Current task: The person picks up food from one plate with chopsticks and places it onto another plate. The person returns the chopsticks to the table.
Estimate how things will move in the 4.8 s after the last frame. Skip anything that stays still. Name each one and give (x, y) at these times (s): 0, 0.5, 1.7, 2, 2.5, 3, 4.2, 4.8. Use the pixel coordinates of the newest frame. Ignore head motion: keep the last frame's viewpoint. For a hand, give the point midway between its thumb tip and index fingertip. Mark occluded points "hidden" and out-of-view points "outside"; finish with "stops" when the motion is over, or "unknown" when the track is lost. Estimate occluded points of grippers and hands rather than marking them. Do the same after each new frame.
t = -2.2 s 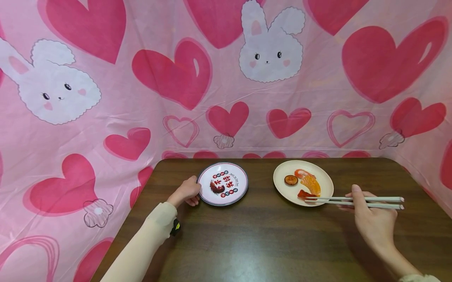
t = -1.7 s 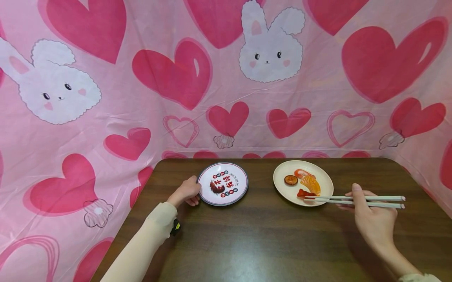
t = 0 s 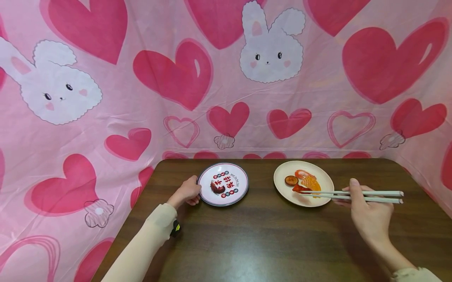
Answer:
pale green chopsticks: (352, 195) (351, 193) (342, 186) (339, 185) (334, 182) (326, 179) (308, 173) (295, 172)
reddish rectangular piece of meat: (302, 190) (300, 188) (291, 181) (289, 180) (284, 177) (279, 176) (264, 172) (254, 172)
right hand: (351, 186) (350, 184) (342, 176) (340, 174) (334, 171) (326, 169) (309, 163) (296, 162)

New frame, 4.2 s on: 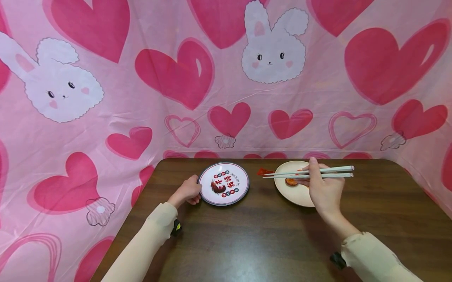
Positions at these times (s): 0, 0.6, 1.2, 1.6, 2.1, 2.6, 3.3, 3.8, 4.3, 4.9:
pale green chopsticks: (309, 174) (296, 172) (282, 173) (274, 175) (264, 181) (257, 182) (255, 182) (254, 183) (255, 188) (257, 186)
reddish rectangular piece of meat: (266, 172) (255, 172) (245, 174) (238, 178) (232, 187) (228, 190) stops
right hand: (310, 164) (298, 162) (283, 164) (274, 166) (263, 172) (255, 173) (252, 176) stops

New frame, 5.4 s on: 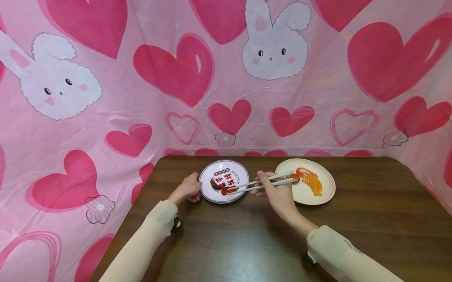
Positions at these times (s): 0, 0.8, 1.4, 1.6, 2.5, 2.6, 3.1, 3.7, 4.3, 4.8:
pale green chopsticks: (260, 184) (265, 184) (270, 183) (272, 183) (286, 182) (288, 182) (300, 181) (318, 179) (328, 180) (327, 179)
right hand: (257, 176) (262, 178) (266, 176) (268, 176) (283, 175) (286, 175) (298, 172) (314, 171) (323, 173) (323, 172)

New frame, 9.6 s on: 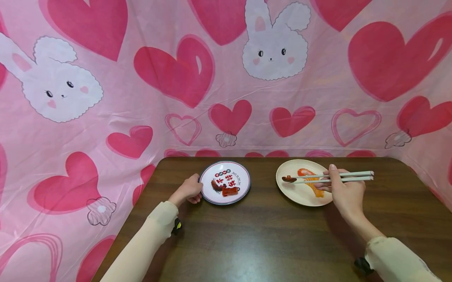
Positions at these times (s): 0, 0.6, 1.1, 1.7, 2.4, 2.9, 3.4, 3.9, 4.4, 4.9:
pale green chopsticks: (333, 178) (330, 178) (323, 180) (322, 178) (329, 179) (334, 180) (337, 180) (333, 178) (328, 177) (322, 176)
round brown mushroom-like food piece: (289, 179) (284, 180) (284, 180) (286, 179) (288, 181) (288, 182) (289, 181) (285, 178) (281, 178) (274, 178)
right hand: (329, 169) (326, 170) (318, 172) (321, 170) (327, 171) (332, 172) (335, 171) (333, 169) (328, 167) (322, 166)

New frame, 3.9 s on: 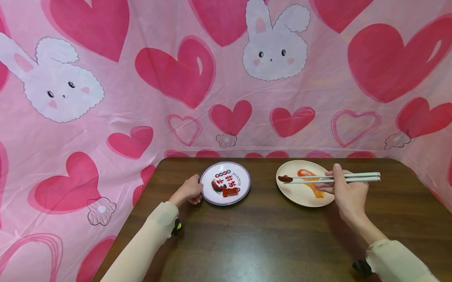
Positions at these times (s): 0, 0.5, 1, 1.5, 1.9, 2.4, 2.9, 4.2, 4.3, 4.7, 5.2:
pale green chopsticks: (333, 178) (328, 177) (322, 176) (316, 176) (311, 176) (305, 174) (299, 173) (285, 171) (284, 171) (279, 172) (274, 171)
round brown mushroom-like food piece: (285, 179) (281, 178) (275, 178) (270, 179) (267, 180) (262, 179) (258, 178) (246, 178) (245, 178) (242, 179) (240, 180)
right hand: (333, 169) (328, 167) (323, 166) (316, 167) (313, 166) (307, 164) (302, 164) (285, 162) (285, 162) (280, 162) (275, 162)

